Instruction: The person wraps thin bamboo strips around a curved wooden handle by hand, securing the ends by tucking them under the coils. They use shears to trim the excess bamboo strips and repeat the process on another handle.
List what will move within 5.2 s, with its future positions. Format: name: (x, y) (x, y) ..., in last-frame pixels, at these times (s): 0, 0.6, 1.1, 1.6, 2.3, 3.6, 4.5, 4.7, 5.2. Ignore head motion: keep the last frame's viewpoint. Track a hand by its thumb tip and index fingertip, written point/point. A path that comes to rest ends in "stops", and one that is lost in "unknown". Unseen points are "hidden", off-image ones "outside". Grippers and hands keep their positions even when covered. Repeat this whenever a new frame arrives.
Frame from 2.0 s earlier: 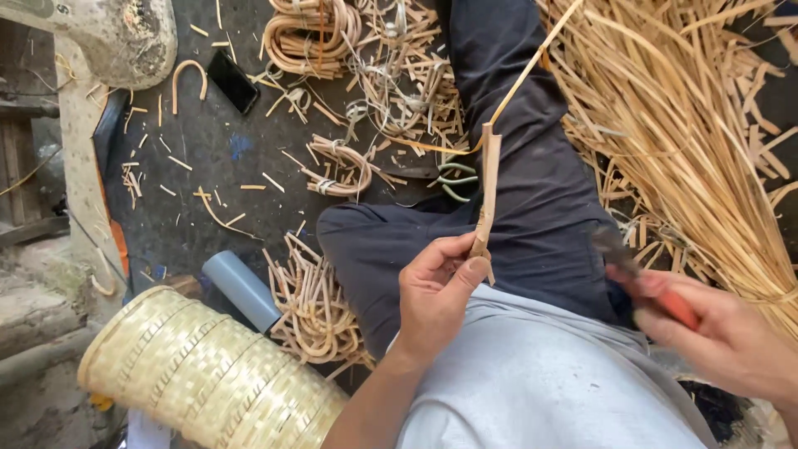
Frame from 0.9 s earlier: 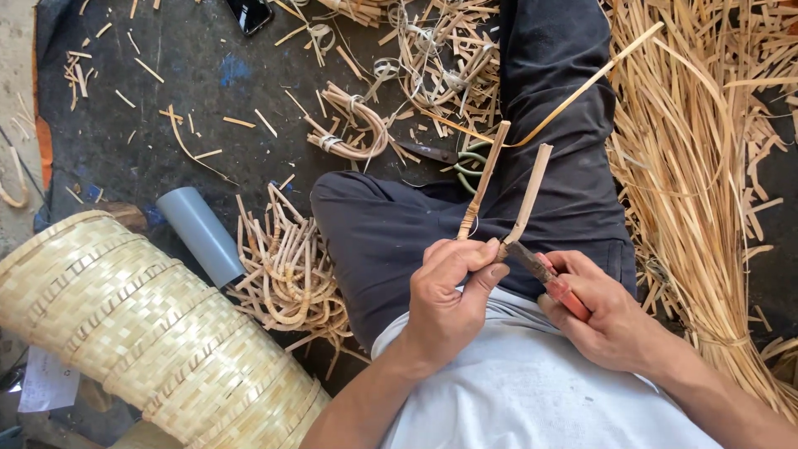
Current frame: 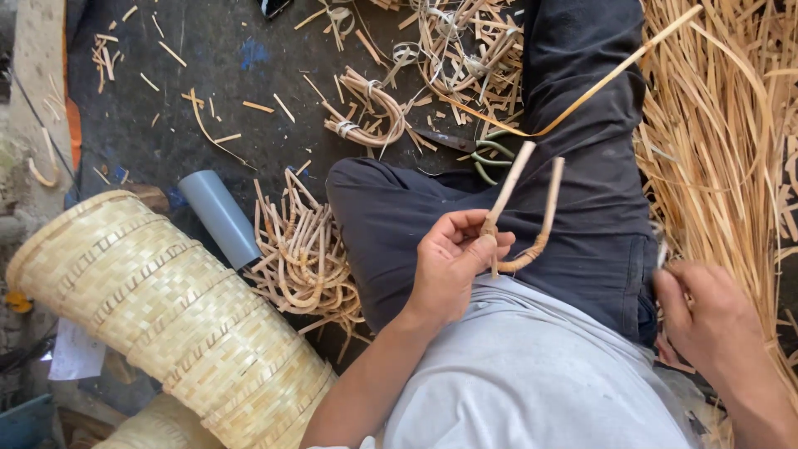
wrapped U-shaped wooden handle: (517, 237) (496, 216) (480, 214) (507, 203) (462, 228) (261, 238) (270, 233) (269, 234) (260, 245)
red-handled pliers: (662, 262) (673, 318) (673, 318) hidden hidden hidden hidden hidden hidden
green-handled shears: (476, 150) (476, 150) (476, 150) (476, 150) (476, 150) (484, 155) (379, 255) (381, 256) (408, 194)
left hand: (490, 239)/(489, 218) (464, 205)/(476, 205) (459, 221)/(459, 207) (461, 172)/(469, 206) (449, 253)/(453, 245) (280, 275)/(265, 271) (295, 267)/(281, 264) (294, 268)/(281, 266) (281, 271)/(279, 264)
right hand: (642, 285)/(655, 288) (477, 261)/(485, 256) (462, 263)/(469, 253) (472, 261)/(480, 264) (464, 266)/(484, 261) (508, 178)/(521, 152) (416, 277)/(420, 224) (419, 274)/(425, 230) (423, 218)/(457, 201)

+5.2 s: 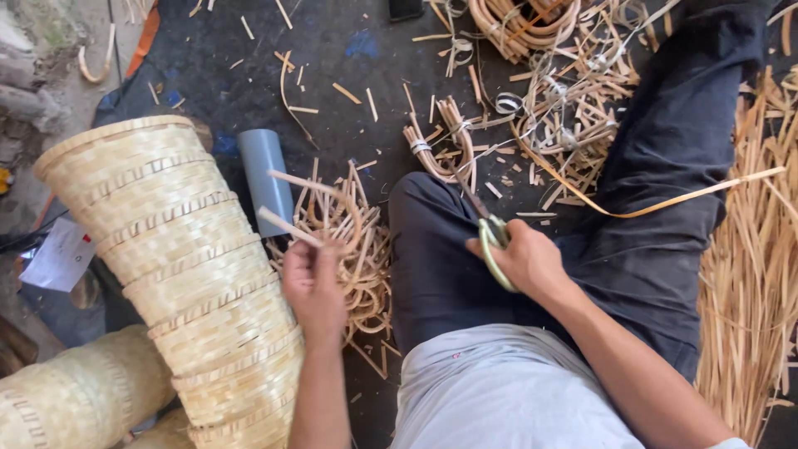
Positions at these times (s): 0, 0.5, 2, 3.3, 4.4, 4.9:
wrapped U-shaped wooden handle: (318, 215) (324, 230) hidden hidden hidden hidden
green-handled shears: (486, 224) (559, 210) stops
long thin bamboo strip: (630, 215) (630, 215) (674, 322) (692, 322) (671, 320) (665, 343)
small tied bundle of curved handles: (441, 143) (441, 143) (441, 143) (545, 208) (532, 187) (537, 129)
plain U-shaped wooden handle: hidden hidden hidden (566, 237) (569, 282) (574, 253)
left hand: (329, 247)/(328, 239) (314, 262)/(306, 252) (477, 208)/(460, 196) (531, 254)/(537, 237) (537, 225)/(535, 209) (555, 265)/(561, 247)
right hand: (473, 251)/(507, 248) (516, 194)/(531, 183) (595, 275)/(599, 266) (553, 266)/(576, 240) (579, 310)/(593, 293) (555, 340)/(572, 314)

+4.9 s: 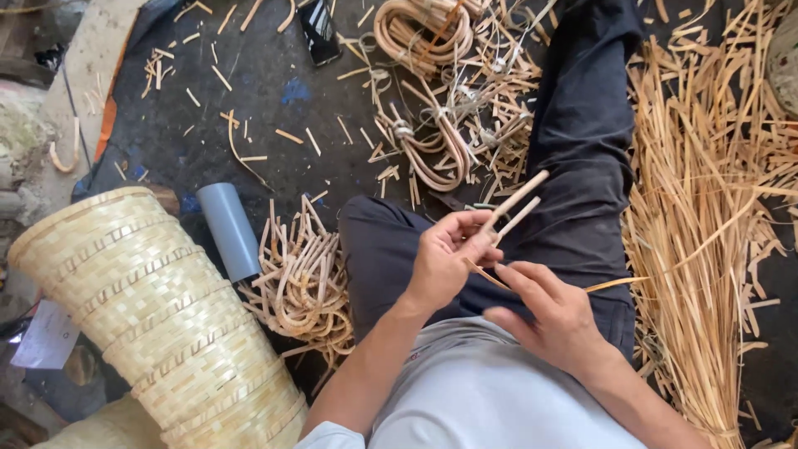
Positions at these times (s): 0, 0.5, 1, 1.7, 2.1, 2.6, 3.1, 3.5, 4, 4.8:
long thin bamboo strip: (617, 283) (686, 260) (675, 265) (679, 254) (582, 271) (657, 336) (632, 290) (646, 329) (650, 310) (596, 286)
plain U-shaped wooden handle: (501, 222) (510, 296) (511, 296) (521, 299) (520, 266) (526, 269) (531, 271) (535, 273) (521, 277) (537, 288)
left hand: (486, 237)/(490, 219) (488, 285)/(497, 275) (500, 293)/(502, 276) (499, 294)/(496, 284) (490, 264)/(485, 257) (501, 265)/(498, 262) (505, 267)/(504, 265) (509, 272)/(506, 271) (513, 278)/(511, 274) (507, 286)/(507, 282)
right hand: (498, 305)/(503, 277) (565, 284)/(554, 266) (556, 297)/(544, 286) (556, 300)/(547, 281) (591, 298)/(594, 281) (533, 328)/(533, 315) (514, 317)/(516, 324) (520, 337)/(527, 336) (536, 311)/(524, 287) (549, 270)/(561, 285)

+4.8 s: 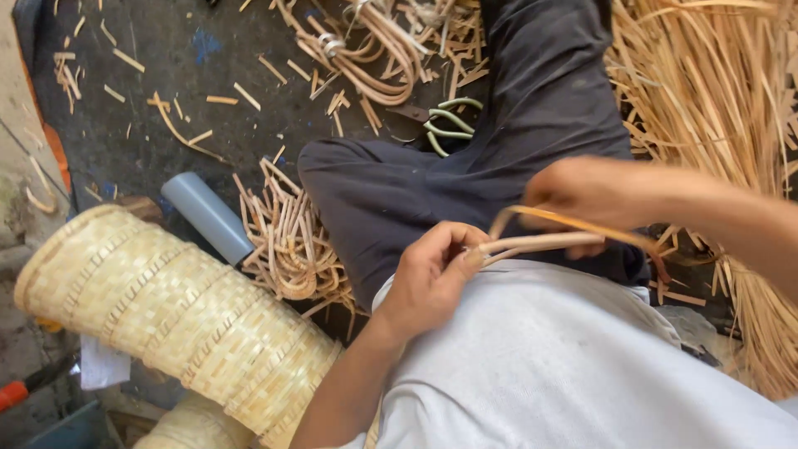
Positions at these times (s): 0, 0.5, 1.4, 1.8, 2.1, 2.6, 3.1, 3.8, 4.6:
long thin bamboo strip: (586, 226) (623, 208) (582, 274) (590, 279) (598, 280) (612, 271) (592, 271) (587, 183) (570, 187)
plain U-shaped wooden handle: (514, 247) (488, 247) (504, 263) (503, 260) (505, 259) (511, 257) (500, 247) (475, 259) (496, 248)
left hand: (478, 254)/(480, 247) (466, 254)/(471, 250) (472, 274)/(473, 252) (469, 269)/(475, 246) (473, 270)/(478, 249) (472, 266)/(476, 250) (462, 250)/(470, 238) (479, 264)/(483, 262) (465, 262)/(478, 243)
right hand: (532, 215)/(551, 226) (496, 300)/(463, 283) (469, 244)/(497, 269) (466, 233)/(500, 261) (471, 236)/(499, 259) (486, 230)/(512, 256) (658, 245)/(636, 211) (486, 277)/(472, 260) (492, 303)/(468, 292)

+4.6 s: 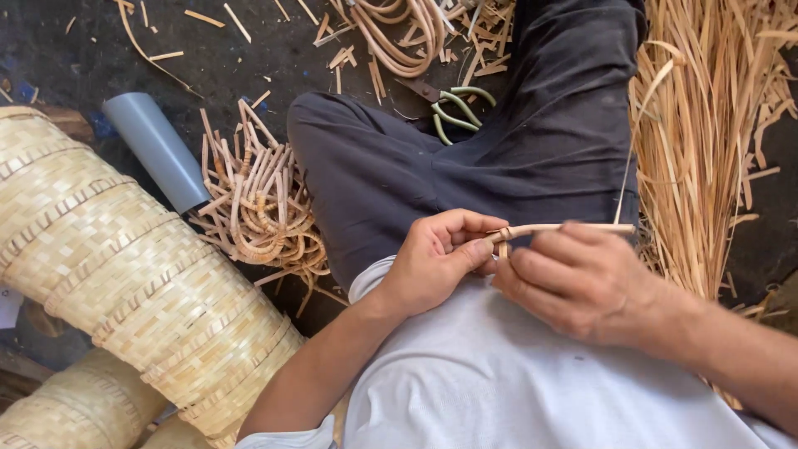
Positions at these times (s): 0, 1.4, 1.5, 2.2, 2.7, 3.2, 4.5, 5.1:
long thin bamboo strip: (625, 181) (635, 148) (636, 154) (605, 256) (640, 284) (671, 257) (590, 123) (617, 233)
plain U-shaped wooden handle: (524, 232) (518, 241) (525, 253) (543, 250) (533, 239) (337, 262) (465, 194) (497, 191)
left hand: (491, 240)/(505, 225) (501, 257)/(510, 252) (505, 262)/(513, 257) (510, 247)/(519, 239) (482, 237)/(490, 231) (273, 262)/(275, 243) (426, 190)/(422, 186) (465, 211)/(468, 203)
right hand: (520, 282)/(503, 266) (524, 233)/(522, 227) (520, 229)/(521, 228) (586, 230)/(576, 244) (665, 310)/(665, 292) (767, 226)/(776, 215) (612, 295)/(624, 253) (559, 306)/(556, 281)

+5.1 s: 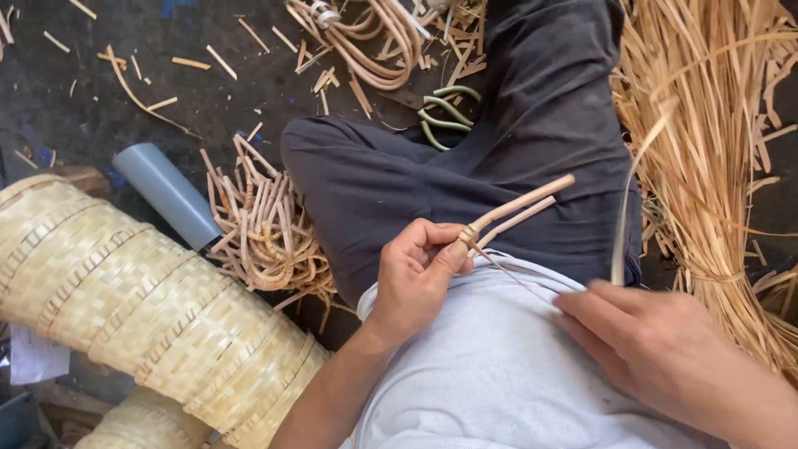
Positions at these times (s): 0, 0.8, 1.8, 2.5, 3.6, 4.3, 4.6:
long thin bamboo strip: (618, 256) (618, 392) (666, 273) (718, 230) (588, 240) (634, 255) (614, 234)
plain U-shaped wooden handle: (493, 221) (503, 250) (513, 272) (525, 265) (522, 282) (548, 265) (538, 250)
left hand: (463, 243)/(466, 234) (466, 263)/(471, 261) (491, 287)/(490, 276) (485, 272)/(495, 260) (506, 281)/(504, 275) (504, 269)/(516, 258) (493, 257)/(501, 249)
right hand: (567, 330)/(562, 304) (512, 308)/(484, 285) (496, 249)/(505, 265) (603, 261)/(630, 286) (501, 254)/(509, 280) (693, 267)/(703, 288) (650, 299)/(657, 279)

